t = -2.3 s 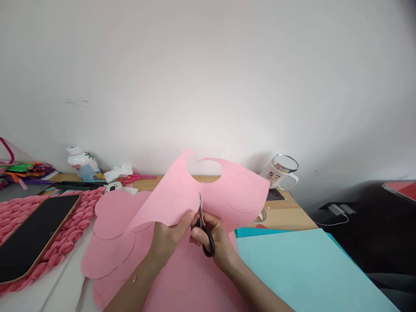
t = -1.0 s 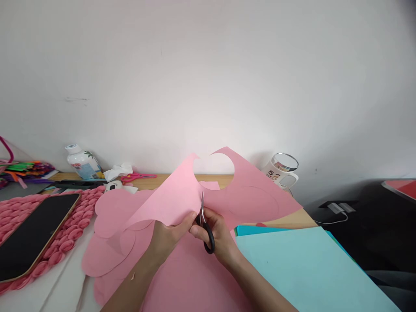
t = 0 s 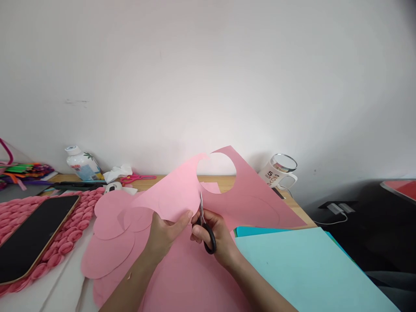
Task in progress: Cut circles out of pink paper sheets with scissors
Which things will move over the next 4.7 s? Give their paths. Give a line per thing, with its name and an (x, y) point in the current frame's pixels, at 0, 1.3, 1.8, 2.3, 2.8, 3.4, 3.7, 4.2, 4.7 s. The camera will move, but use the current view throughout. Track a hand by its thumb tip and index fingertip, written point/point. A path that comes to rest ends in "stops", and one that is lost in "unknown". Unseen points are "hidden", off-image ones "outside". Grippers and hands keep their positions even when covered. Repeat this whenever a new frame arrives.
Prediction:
left hand: (193, 211)/(191, 219) (195, 213)/(194, 227) (195, 213)/(195, 213) (194, 214)/(191, 203) (195, 214)/(195, 216) (195, 212)/(196, 218) (194, 213)/(194, 218) (195, 211)/(195, 218) (191, 209)/(190, 215)

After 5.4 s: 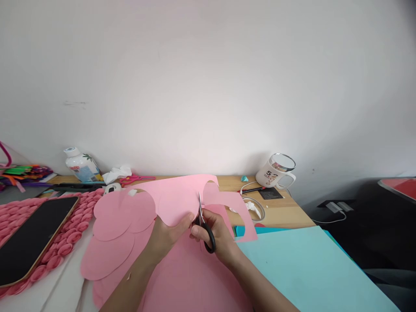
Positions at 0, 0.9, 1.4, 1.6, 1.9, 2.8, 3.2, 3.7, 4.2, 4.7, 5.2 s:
left hand: (196, 212)/(195, 219) (188, 211)/(182, 217) (193, 213)/(193, 210) (193, 213)/(191, 204) (193, 212)/(192, 205) (188, 211)/(187, 212) (191, 212)/(190, 207) (192, 213)/(194, 206) (188, 212)/(188, 211) (189, 210)/(186, 210) (192, 213)/(194, 207)

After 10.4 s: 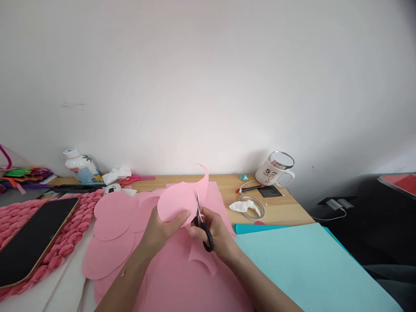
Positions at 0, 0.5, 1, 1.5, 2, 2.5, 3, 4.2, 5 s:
left hand: (189, 211)/(186, 201) (189, 212)/(187, 200) (187, 212)/(186, 198) (183, 210)/(182, 199) (182, 208)/(180, 201) (182, 208)/(177, 209) (188, 215)/(183, 213) (183, 208)/(175, 217) (191, 215)/(185, 222)

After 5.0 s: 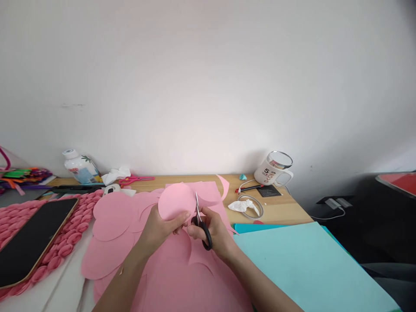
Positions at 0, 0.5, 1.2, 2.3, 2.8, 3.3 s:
black-handled scissors: (201, 223) (201, 223) (202, 222) (202, 222) (201, 222) (208, 214)
pink paper sheet: (177, 203) (178, 204) (177, 203) (177, 202) (176, 201) (142, 189)
left hand: (190, 215)/(184, 222) (190, 217)/(186, 220) (186, 214)/(183, 213) (184, 210)/(176, 215) (182, 209)/(172, 217) (153, 190)/(151, 197)
right hand: (186, 232)/(189, 221) (186, 232)/(190, 224) (186, 231)/(193, 225) (185, 232)/(193, 223) (184, 228)/(193, 225) (195, 211)/(199, 211)

